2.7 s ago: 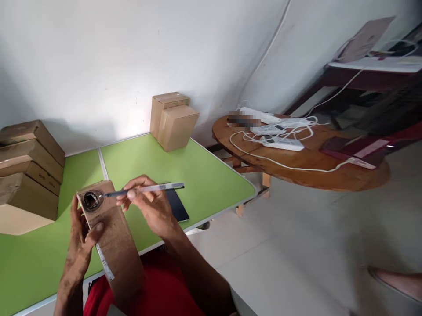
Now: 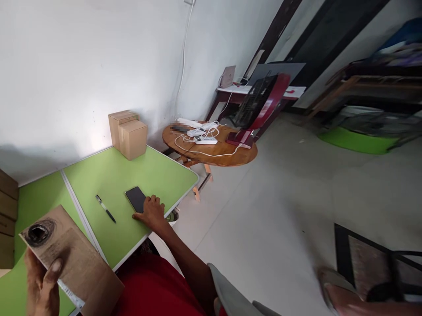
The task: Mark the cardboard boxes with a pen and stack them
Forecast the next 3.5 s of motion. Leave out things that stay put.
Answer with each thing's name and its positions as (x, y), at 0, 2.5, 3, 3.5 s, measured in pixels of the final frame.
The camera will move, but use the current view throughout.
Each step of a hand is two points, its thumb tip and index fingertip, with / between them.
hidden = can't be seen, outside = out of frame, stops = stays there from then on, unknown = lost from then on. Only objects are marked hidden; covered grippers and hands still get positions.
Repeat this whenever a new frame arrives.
black smartphone: (137, 200) (123, 200) (121, 201) (125, 206)
long cardboard box with white label: (74, 262) (79, 230) (119, 191) (141, 169)
left hand: (57, 252)/(45, 231) (53, 242)/(50, 231) unknown
right hand: (133, 216)/(142, 200) (122, 201)/(126, 199) (123, 208)/(123, 192) (142, 182)/(155, 162)

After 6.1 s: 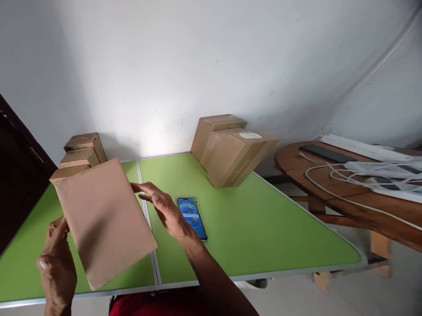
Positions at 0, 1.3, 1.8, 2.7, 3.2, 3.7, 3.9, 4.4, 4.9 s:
black and white pen: (177, 209) (177, 209) (177, 209) (177, 209) (177, 209) (171, 207) (171, 206) (185, 195) (180, 195)
taped cardboard box with dark corner: (107, 223) (128, 234) (137, 219) (141, 227) (140, 223) (143, 218) (141, 219) stops
left hand: (44, 252)/(74, 213) (103, 213)/(99, 201) (127, 203)/(124, 192) (146, 198)/(135, 196) (143, 191)/(133, 189) (141, 187)/(134, 184) (139, 188)/(136, 187) (128, 191)/(135, 188) (128, 193)/(135, 188)
right hand: (151, 193)/(126, 185) (163, 200)/(141, 197) (156, 223)/(150, 213) (151, 199)/(144, 198) (149, 192)/(146, 201) (176, 226)/(171, 221) (174, 218)/(172, 218) (155, 191)/(152, 191) (150, 191)/(146, 190)

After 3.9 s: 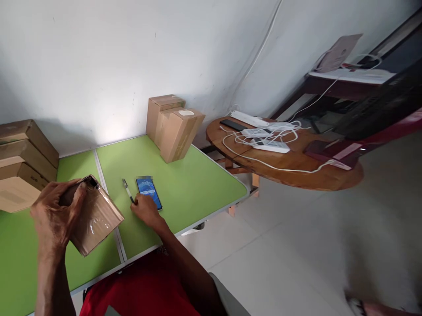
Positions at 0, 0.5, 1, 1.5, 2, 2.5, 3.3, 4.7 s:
black and white pen: (129, 193) (128, 182) (123, 182) (130, 184) (133, 161) (123, 193) (120, 199) (120, 199)
black smartphone: (149, 191) (149, 191) (149, 191) (149, 191) (149, 191) (149, 191) (143, 196) (146, 205)
left hand: (85, 184)/(83, 183) (72, 190)/(82, 185) (72, 193)/(83, 185) (72, 193)/(83, 186) (73, 194)/(83, 185) (73, 192)/(83, 189) (74, 194)/(81, 189) (75, 195)/(82, 189)
right hand: (134, 203)/(132, 203) (100, 184)/(100, 184) (95, 185)/(93, 184) (102, 195)/(105, 198) (118, 176)/(120, 181) (126, 205)/(125, 202) (138, 201)/(143, 200) (144, 203)/(147, 207)

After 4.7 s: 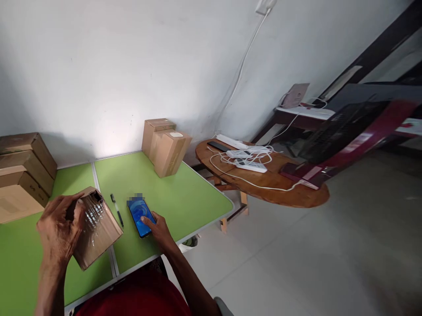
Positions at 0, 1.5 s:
taped cardboard box with dark corner: (94, 228) (145, 187)
left hand: (78, 202)/(84, 197) (115, 218)/(115, 207)
right hand: (140, 215)/(143, 220) (155, 197)/(149, 174)

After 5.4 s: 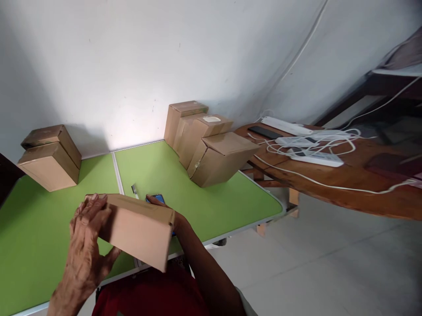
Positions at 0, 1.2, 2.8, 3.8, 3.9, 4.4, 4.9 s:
black and white pen: (135, 192) hidden (149, 182) (130, 204) (128, 206) (143, 195) (155, 172)
cardboard box with printed text: (134, 228) (112, 213) (99, 224) (121, 220) (120, 220) (119, 221) (111, 222)
left hand: (117, 234)/(110, 211) (105, 205)/(81, 191) (88, 222)/(79, 217) (115, 211)/(103, 200) (114, 213)/(102, 201) (111, 216)/(99, 202) (101, 217)/(90, 208)
right hand: (145, 194)/(143, 212) (106, 200)/(127, 179) (137, 190)/(140, 194) (110, 206)/(106, 204) (108, 209)/(106, 211) (125, 197)/(127, 202) (137, 174)/(135, 180)

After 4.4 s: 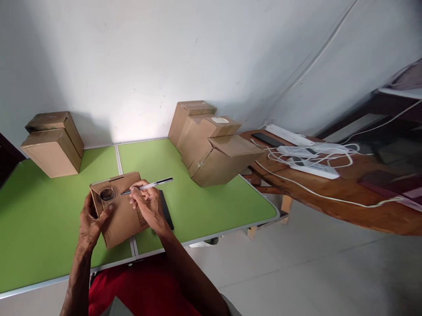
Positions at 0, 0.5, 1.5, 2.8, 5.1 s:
black and white pen: (147, 186) (160, 165) (129, 182) stops
black smartphone: (166, 211) (166, 211) (156, 204) (131, 203) (147, 197)
cardboard box with printed text: (120, 210) (112, 210) (102, 211) (145, 195) (235, 169)
left hand: (113, 204)/(101, 191) (103, 205)/(91, 195) (93, 207)/(84, 201) (124, 202)/(114, 184) (214, 169)/(215, 174)
right hand: (129, 186)/(130, 192) (142, 165)/(139, 172) (148, 217)/(160, 203) (127, 217)/(119, 199) (244, 175)/(245, 172)

